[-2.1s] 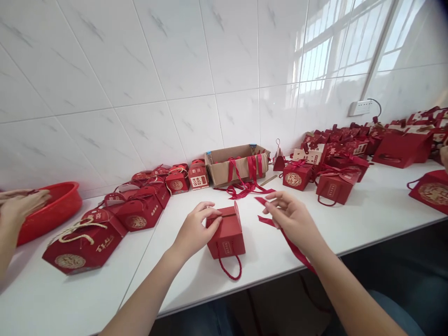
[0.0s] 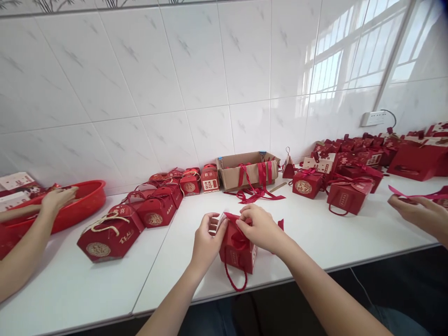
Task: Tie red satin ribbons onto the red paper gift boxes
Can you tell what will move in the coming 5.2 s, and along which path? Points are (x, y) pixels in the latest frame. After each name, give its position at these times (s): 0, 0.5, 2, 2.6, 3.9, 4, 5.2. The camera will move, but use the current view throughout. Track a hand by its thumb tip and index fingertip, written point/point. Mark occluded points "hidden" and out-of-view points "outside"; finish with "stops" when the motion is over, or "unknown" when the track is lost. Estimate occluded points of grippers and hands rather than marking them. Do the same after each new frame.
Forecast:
red satin ribbon: (242, 229) (238, 229) (262, 226) (259, 213) (255, 218) (255, 217) (247, 161)
left hand: (226, 220)/(221, 218) (227, 221)/(221, 218) (216, 234)/(211, 260) (197, 199)/(201, 197) (208, 241)/(206, 247) (199, 235)/(196, 243) (244, 168)/(249, 169)
right hand: (239, 220)/(241, 231) (237, 223)/(238, 232) (275, 233)/(266, 238) (287, 202)/(291, 202) (282, 222)/(281, 225) (284, 220)/(283, 221) (253, 169)/(248, 168)

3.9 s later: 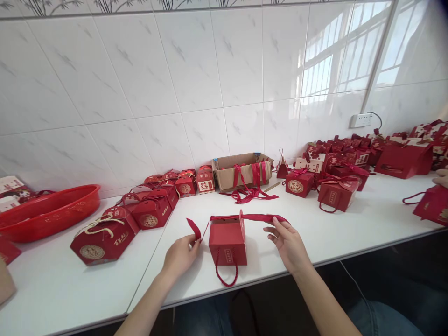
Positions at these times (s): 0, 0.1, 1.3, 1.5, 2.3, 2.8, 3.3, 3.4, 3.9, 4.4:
red gift box with red cord handle: (227, 242) (227, 242) (227, 242) (227, 242) (227, 242) (247, 240) (256, 241) stops
red satin ribbon: (249, 217) (248, 215) (237, 161) (241, 165) (235, 183) (244, 214) (253, 225) stops
left hand: (203, 240)/(201, 247) (194, 235)/(192, 243) (234, 168)/(239, 169) (241, 171)/(245, 175) (228, 176)/(233, 176) (198, 209)/(202, 207) (202, 229)/(204, 228) (216, 227)/(215, 225) (246, 226)/(235, 219) (242, 220)/(230, 234)
right hand: (273, 219)/(273, 222) (275, 217)/(274, 219) (243, 169)/(239, 168) (244, 169)/(244, 182) (248, 181)/(235, 184) (290, 206)/(289, 219) (306, 218)/(305, 213) (295, 212)/(292, 206) (264, 219)/(262, 217) (274, 225)/(288, 228)

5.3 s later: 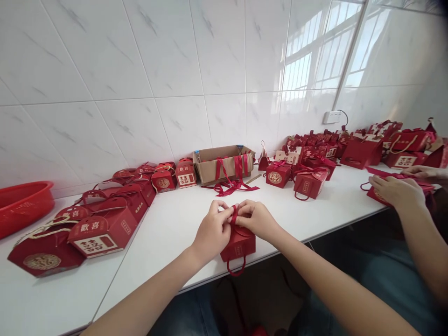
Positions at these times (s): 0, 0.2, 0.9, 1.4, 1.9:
red gift box with red cord handle: (238, 240) (240, 239) (234, 235) (232, 236) (227, 238)
red satin ribbon: (234, 215) (238, 214) (232, 218) (231, 219) (226, 221)
left hand: (228, 220)/(239, 218) (231, 220)/(242, 219) (217, 216)/(218, 220) (221, 217)/(215, 220) (217, 220)/(208, 221)
right hand: (233, 218)/(236, 223) (240, 219)/(243, 222) (251, 218)/(256, 218) (251, 221)/(257, 220) (249, 226)/(255, 225)

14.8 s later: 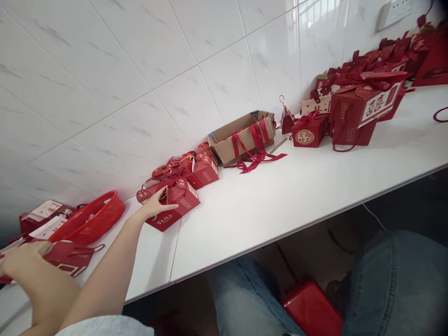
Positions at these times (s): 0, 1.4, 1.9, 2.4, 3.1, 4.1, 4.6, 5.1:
red gift box with gold rope handles: (162, 214) hidden hidden (268, 185) (257, 185) stops

